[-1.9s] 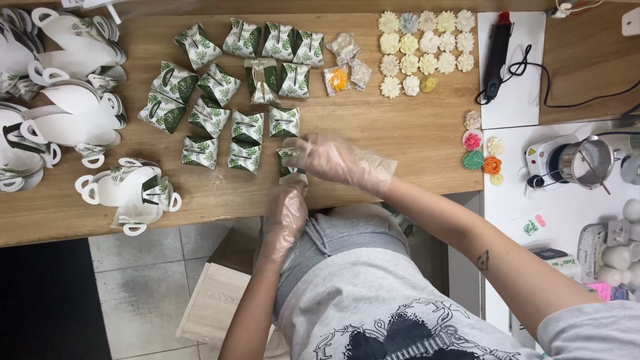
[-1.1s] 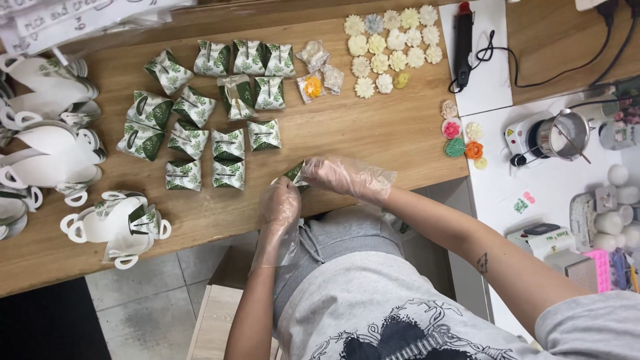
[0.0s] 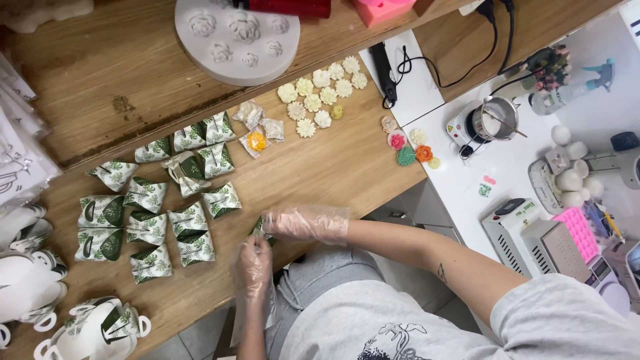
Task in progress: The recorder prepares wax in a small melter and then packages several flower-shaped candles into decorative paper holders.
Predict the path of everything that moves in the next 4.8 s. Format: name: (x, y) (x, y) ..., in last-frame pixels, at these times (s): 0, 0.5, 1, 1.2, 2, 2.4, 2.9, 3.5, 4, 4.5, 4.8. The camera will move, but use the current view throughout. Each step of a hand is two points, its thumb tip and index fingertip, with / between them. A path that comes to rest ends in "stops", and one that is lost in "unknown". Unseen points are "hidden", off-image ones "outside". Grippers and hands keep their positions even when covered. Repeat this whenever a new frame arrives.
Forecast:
green leaf-print paper holder: (261, 229) (262, 227) (256, 234) (258, 231) (258, 237) (255, 242) (233, 267) outside (90, 349) hidden hidden
wrapped cream flower candle: hidden hidden (264, 218) (265, 217) (263, 183) (256, 110) (262, 116) stops
left hand: (262, 239)/(260, 243) (250, 242)/(241, 235) (280, 249)/(232, 224) (284, 249)/(230, 218) (280, 257)/(236, 227) (250, 267)/(232, 254) (240, 298)/(226, 286) outside outside/(104, 340) outside (214, 295)/(214, 309)
right hand: (275, 233)/(271, 229) (272, 233)/(260, 213) (280, 207)/(266, 197) (280, 211)/(261, 197) (262, 201)/(249, 186) (265, 110)/(254, 92) (277, 126)/(270, 95) (261, 185)/(247, 160) (237, 211)/(222, 187) (236, 236)/(231, 222) (180, 270)/(185, 253)

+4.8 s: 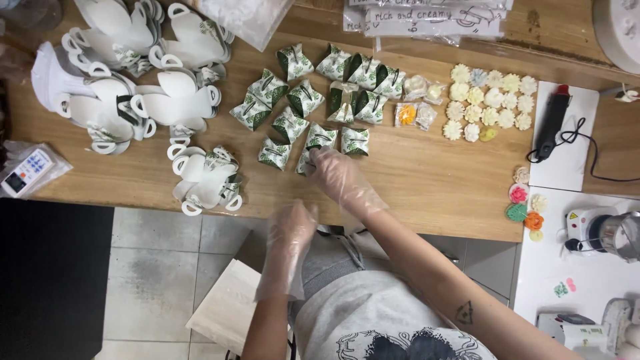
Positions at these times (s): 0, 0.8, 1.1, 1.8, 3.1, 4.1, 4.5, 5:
green leaf-print paper holder: (310, 161) (350, 184) (350, 186) (354, 190) (362, 183) (366, 181) (364, 186) (376, 179)
left hand: (313, 204)/(301, 214) (347, 188)/(343, 191) (345, 184)/(343, 186) (350, 190)/(344, 192) (359, 190)/(355, 188) (391, 201)/(386, 193) (362, 213)/(359, 208) (376, 194)/(373, 194)
right hand: (308, 166)/(316, 156) (358, 195)/(352, 189) (359, 196)/(355, 191) (364, 198)/(362, 194) (368, 194)/(373, 181) (387, 156)/(374, 149) (387, 163)/(384, 157) (395, 188)/(396, 186)

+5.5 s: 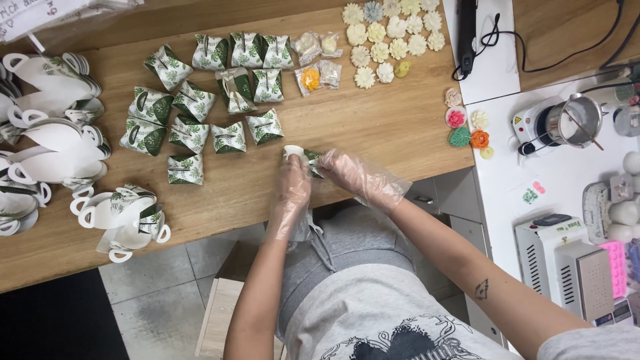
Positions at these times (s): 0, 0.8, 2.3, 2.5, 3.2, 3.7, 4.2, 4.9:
green leaf-print paper holder: (304, 161) (307, 164) (302, 164) (300, 164) (305, 171) (312, 171) (99, 258) (88, 255)
wrapped white flower candle: hidden hidden (311, 164) (310, 169) (341, 111) (336, 119) stops
stack of unfolded paper holders: (122, 221) (122, 221) (122, 221) (122, 221) (122, 221) (122, 221) (122, 221) (110, 250)
left hand: (302, 156)/(302, 164) (309, 164)/(307, 166) (308, 194)/(294, 137) (309, 194)/(294, 138) (284, 181)/(271, 174) (290, 172)/(284, 168) (91, 263)/(100, 242) (95, 263)/(108, 251)
right hand: (320, 169)/(322, 167) (322, 171)/(321, 170) (318, 181)/(308, 145) (317, 182)/(307, 156) (335, 130)/(359, 98) (337, 168)/(351, 142) (330, 173)/(339, 149) (131, 264)/(105, 261)

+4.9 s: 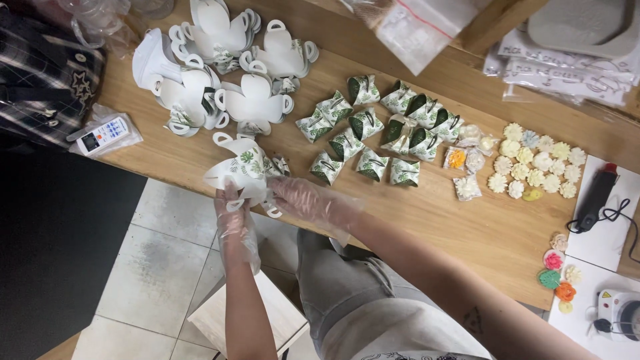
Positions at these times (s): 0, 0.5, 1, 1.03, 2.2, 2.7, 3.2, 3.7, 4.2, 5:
green leaf-print paper holder: (243, 172) (251, 178) (268, 183) (269, 183) hidden hidden hidden hidden hidden hidden
green leaf-print paper holder: (326, 168) (326, 168) (326, 168) (326, 168) (334, 167) (325, 167) (368, 205) (395, 206) (406, 208) (411, 198)
stack of unfolded paper holders: (255, 178) (256, 182) (271, 186) (272, 185) (265, 171) stops
left hand: (227, 181)/(232, 178) (233, 175)/(240, 174) (248, 183)/(248, 174) (247, 182)/(248, 175) (322, 176)/(317, 177) (322, 171)/(316, 166) (360, 203)/(354, 204) (390, 201)/(387, 201) (401, 207)/(396, 205) (411, 199)/(404, 197)
right hand: (277, 198)/(261, 184) (287, 190)/(288, 174) (282, 197)/(288, 161) (287, 198)/(288, 167) (350, 176)/(346, 163) (342, 168)/(346, 153) (398, 213)/(387, 199) (420, 217)/(414, 205) (427, 217)/(418, 204) (425, 210)/(425, 198)

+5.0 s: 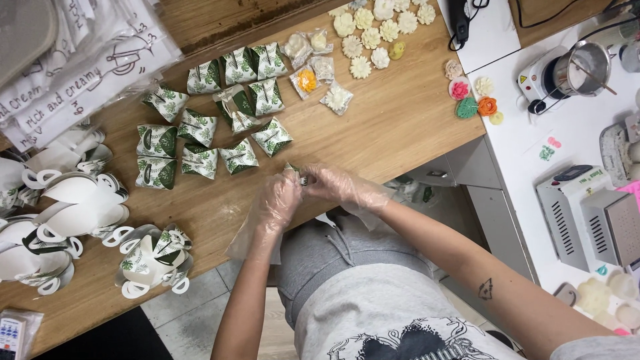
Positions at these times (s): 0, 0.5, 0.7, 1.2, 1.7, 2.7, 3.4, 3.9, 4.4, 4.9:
green leaf-print paper holder: (298, 176) (302, 182) (301, 180) (287, 184) (288, 182) (291, 188) (287, 188) (288, 185) (289, 183) (286, 189)
left hand: (296, 179)/(291, 180) (291, 174)/(288, 179) (305, 185)/(294, 178) (309, 214)/(313, 199) (280, 182)/(279, 182) (295, 188)/(294, 196) (287, 185)/(289, 189) (288, 180)/(290, 187) (283, 186)/(282, 191) (299, 209)/(274, 160)
right hand: (306, 191)/(300, 177) (317, 200)/(318, 195) (309, 181)/(294, 170) (308, 182)/(303, 178) (304, 183)/(304, 181) (314, 185)/(314, 186) (304, 188)/(307, 184) (310, 189)/(296, 175) (320, 191)/(318, 181) (316, 181)/(297, 155)

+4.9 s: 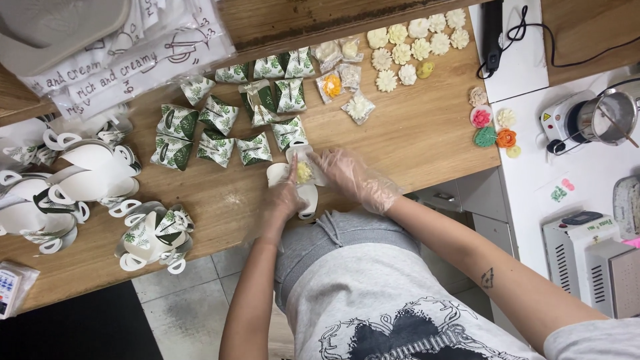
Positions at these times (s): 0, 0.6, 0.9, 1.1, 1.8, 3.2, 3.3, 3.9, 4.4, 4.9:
green leaf-print paper holder: (296, 182) (306, 186) (300, 186) (303, 189) (314, 194) (140, 261) (152, 247) (161, 231) (167, 223) (162, 226)
wrapped yellow flower candle: (303, 171) (313, 181) (351, 116) (346, 103) (351, 102) stops
stack of unfolded paper holders: (156, 238) (156, 238) (156, 238) (156, 238) (156, 238) (139, 251) (132, 254) (141, 247) (154, 240) (147, 242)
left hand: (306, 204)/(290, 152) (309, 198)/(278, 161) (296, 201)/(267, 182) (289, 197)/(269, 186) (303, 223)/(311, 209) (146, 255)/(142, 246) (157, 252)/(145, 244) (147, 245)/(143, 236) (177, 247)/(165, 242) (192, 249)/(180, 236)
right hand: (327, 179)/(313, 150) (322, 188)/(321, 171) (350, 130)/(351, 118) (348, 119)/(357, 101) (349, 170)/(347, 157) (164, 212)/(137, 222) (148, 232)/(124, 233) (180, 246)/(165, 227) (179, 252)/(168, 208) (153, 248)/(144, 211)

